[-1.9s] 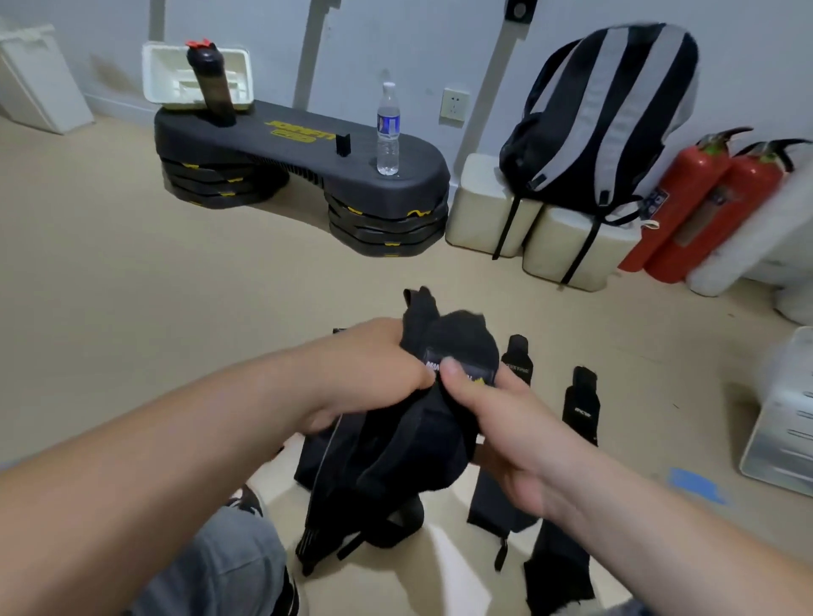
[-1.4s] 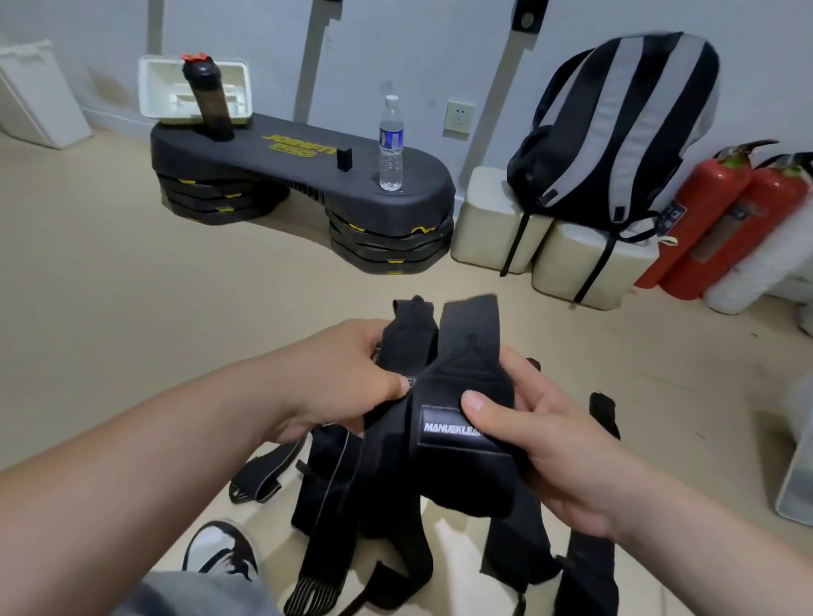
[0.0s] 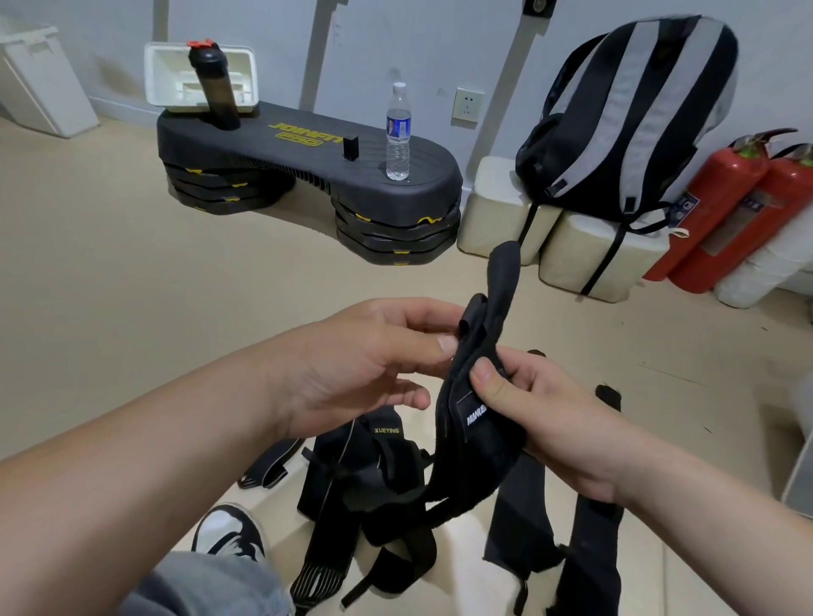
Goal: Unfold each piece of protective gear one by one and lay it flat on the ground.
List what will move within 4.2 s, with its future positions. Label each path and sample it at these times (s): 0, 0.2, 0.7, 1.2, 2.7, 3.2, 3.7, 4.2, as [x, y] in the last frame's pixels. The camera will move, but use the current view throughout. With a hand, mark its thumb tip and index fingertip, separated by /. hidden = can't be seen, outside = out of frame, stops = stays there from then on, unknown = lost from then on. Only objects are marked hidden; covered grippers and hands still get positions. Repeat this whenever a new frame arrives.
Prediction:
black Manueklear wrist wraps: [470, 438] [461, 442] [458, 449] [471, 427] [438, 464] [431, 442] [430, 453] [451, 430]
left hand: [457, 354]/[487, 339] [483, 365]/[471, 350] [389, 303]/[386, 301] [437, 352]/[449, 329] [466, 326]/[468, 333] [436, 302]/[449, 314] [451, 314]/[455, 321] [490, 333]/[487, 380]
right hand: [471, 368]/[441, 372] [458, 388]/[435, 390] [458, 376]/[433, 397] [478, 345]/[475, 328] [465, 378]/[426, 375] [463, 363]/[434, 361] [467, 356]/[435, 347] [489, 327]/[477, 306]

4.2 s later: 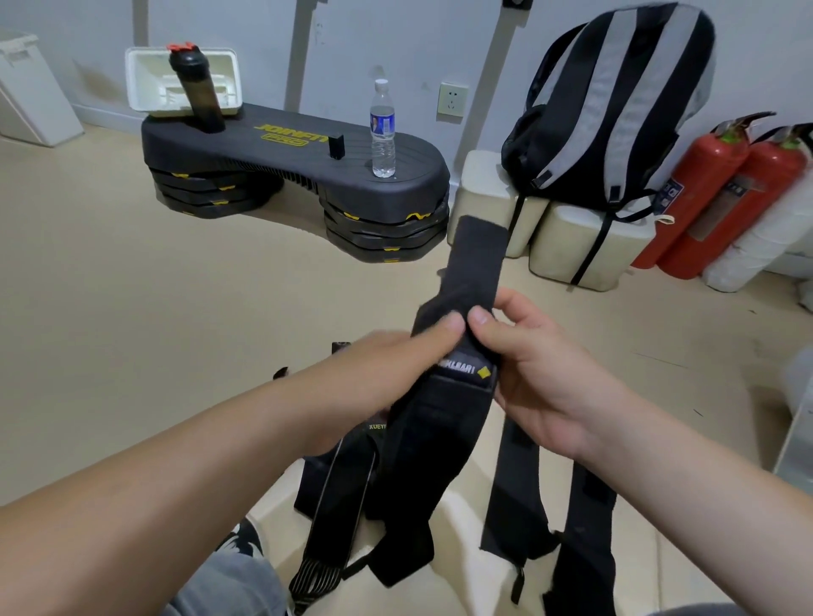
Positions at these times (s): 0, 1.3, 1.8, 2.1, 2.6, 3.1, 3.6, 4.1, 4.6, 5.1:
black Manueklear wrist wraps: [432, 419] [671, 498] [551, 442] [490, 424] [481, 414] [476, 423] [494, 427] [482, 422] stops
black Xueying wrist wrap pair: [393, 458] [393, 458] [393, 458] [393, 458] [393, 458] [393, 458] [393, 458] [393, 458] [361, 489] [361, 495]
black Xueying wrist wrap: [514, 483] [514, 483] [514, 483] [514, 483] [514, 483] [540, 454] stops
long gray-edged black wrap: [338, 508] [338, 508] [338, 508] [338, 508] [338, 508] [338, 508] [338, 508] [340, 494] [316, 495] [315, 507]
left hand: [465, 322]/[466, 369] [656, 497]/[679, 473] [526, 497]/[538, 466] [473, 460]/[470, 454] [470, 478]/[470, 476] [444, 481]/[443, 458] [470, 487]/[463, 464] [347, 470]/[347, 464] [327, 457]/[319, 458] [334, 467]/[321, 484]
right hand: [467, 317]/[454, 297] [698, 399]/[677, 374] [564, 359]/[561, 337] [515, 358]/[534, 337] [499, 351]/[503, 338] [516, 459]/[522, 421] [493, 429]/[493, 404] [399, 445]/[409, 449] [360, 448]/[387, 464] [377, 462]/[380, 458]

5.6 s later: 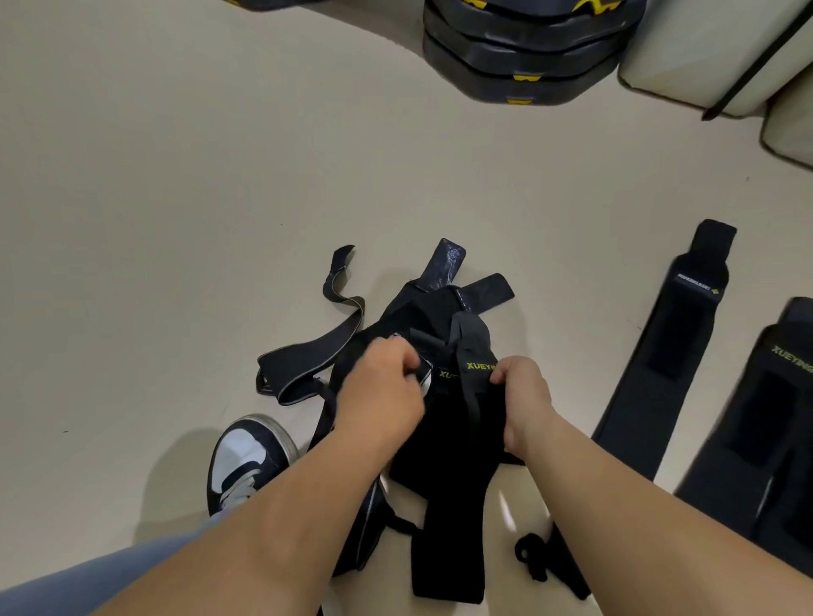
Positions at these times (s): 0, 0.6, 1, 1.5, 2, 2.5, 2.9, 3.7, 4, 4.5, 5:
black Xueying wrist wrap pair: [464, 451] [474, 422] [493, 457] outside hidden hidden hidden hidden hidden hidden hidden
long gray-edged black wrap: [362, 489] [351, 477] [344, 552] stops
left hand: [407, 376]/[415, 359] [403, 350]/[369, 316] [435, 376]/[439, 379] [545, 297]/[601, 385] unknown
right hand: [485, 382]/[484, 382] [497, 371]/[481, 367] [504, 403]/[458, 362] [620, 380]/[605, 356] unknown

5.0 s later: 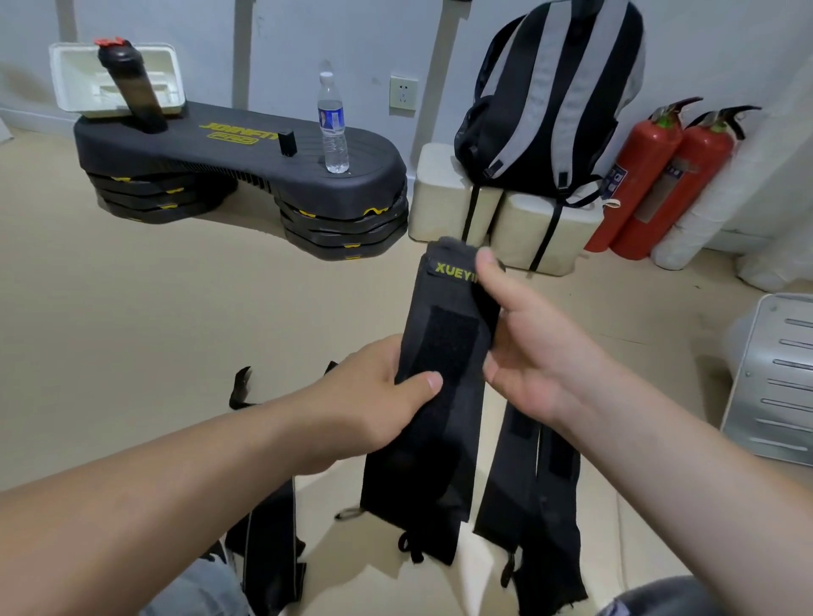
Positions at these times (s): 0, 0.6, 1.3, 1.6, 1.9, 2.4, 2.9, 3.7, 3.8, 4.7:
black Xueying wrist wrap pair: [434, 381] [479, 381] [448, 394] [426, 409] [405, 426] [381, 387] [404, 407] [413, 398] stops
left hand: [434, 369]/[456, 360] [481, 414]/[497, 400] [440, 431]/[445, 435] [411, 441]/[415, 441] [387, 442]/[387, 453] [353, 428]/[348, 429] [366, 476]/[370, 448] [328, 448]/[330, 446] [307, 445]/[314, 441] [299, 441]/[293, 423]
right hand: [474, 258]/[434, 278] [541, 253]/[510, 268] [501, 290]/[477, 292] [467, 346]/[463, 323] [446, 374]/[454, 355] [403, 345]/[407, 314] [424, 442]/[432, 430] [364, 419]/[365, 425] [357, 423]/[352, 429] [353, 437]/[335, 434]

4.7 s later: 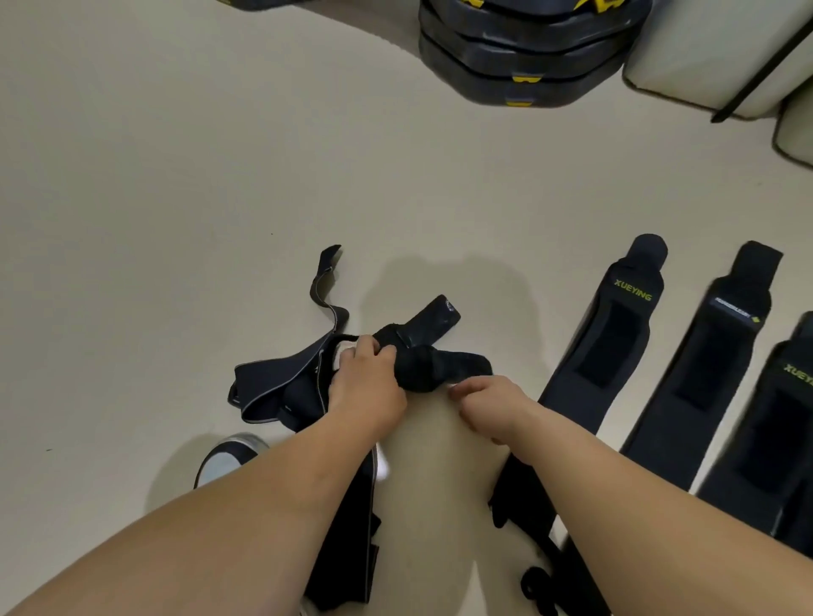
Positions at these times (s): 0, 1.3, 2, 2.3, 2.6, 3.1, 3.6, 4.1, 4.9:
black Xtep wrist wraps: [419, 365] [460, 404] [414, 384] [412, 402] hidden hidden hidden hidden hidden
left hand: [394, 383]/[389, 350] [377, 428]/[382, 379] [327, 449]/[354, 393] [304, 536]/[342, 498] unknown
right hand: [474, 407]/[445, 388] [463, 352]/[465, 352] [386, 301]/[379, 301] [413, 173]/[421, 180] unknown

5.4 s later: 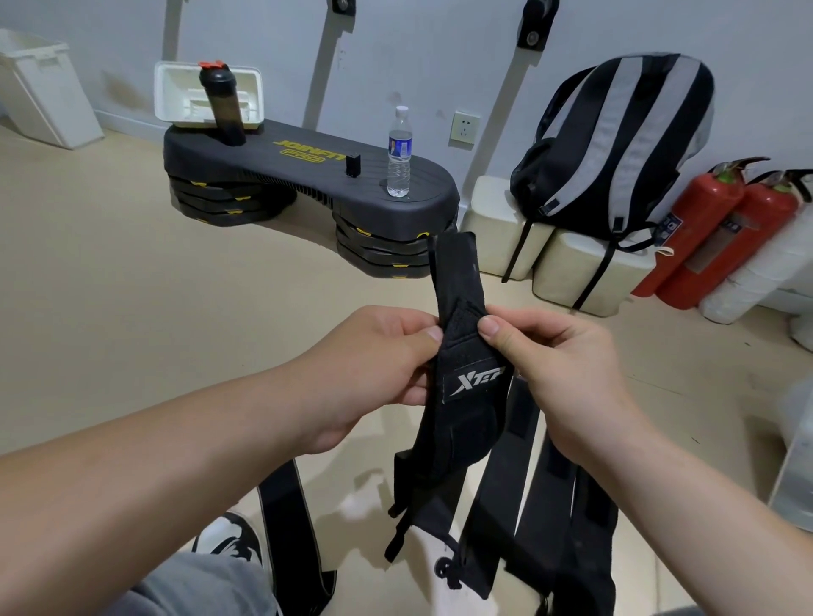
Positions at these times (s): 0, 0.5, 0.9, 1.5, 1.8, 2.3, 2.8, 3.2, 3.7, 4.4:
black Xtep wrist wraps: [464, 406] [456, 400] [453, 405] [457, 383] [508, 375] [523, 403] [482, 415] [449, 430] [393, 391] [406, 425]
left hand: [441, 334]/[473, 354] [440, 333]/[462, 356] [454, 339]/[481, 318] [482, 280]/[503, 307] [522, 373]/[535, 370] [549, 336]/[555, 343] [499, 390]/[506, 402] [428, 473]/[440, 472] [367, 429]/[360, 424] [380, 493]/[385, 456]
right hand: [486, 325]/[483, 314] [482, 312]/[460, 326] [491, 307]/[443, 317] [486, 304]/[464, 297] [566, 284]/[537, 292] [543, 298]/[524, 307] [522, 323]/[521, 307] [461, 381]/[463, 352] [411, 344]/[416, 316] [433, 435]/[440, 423]

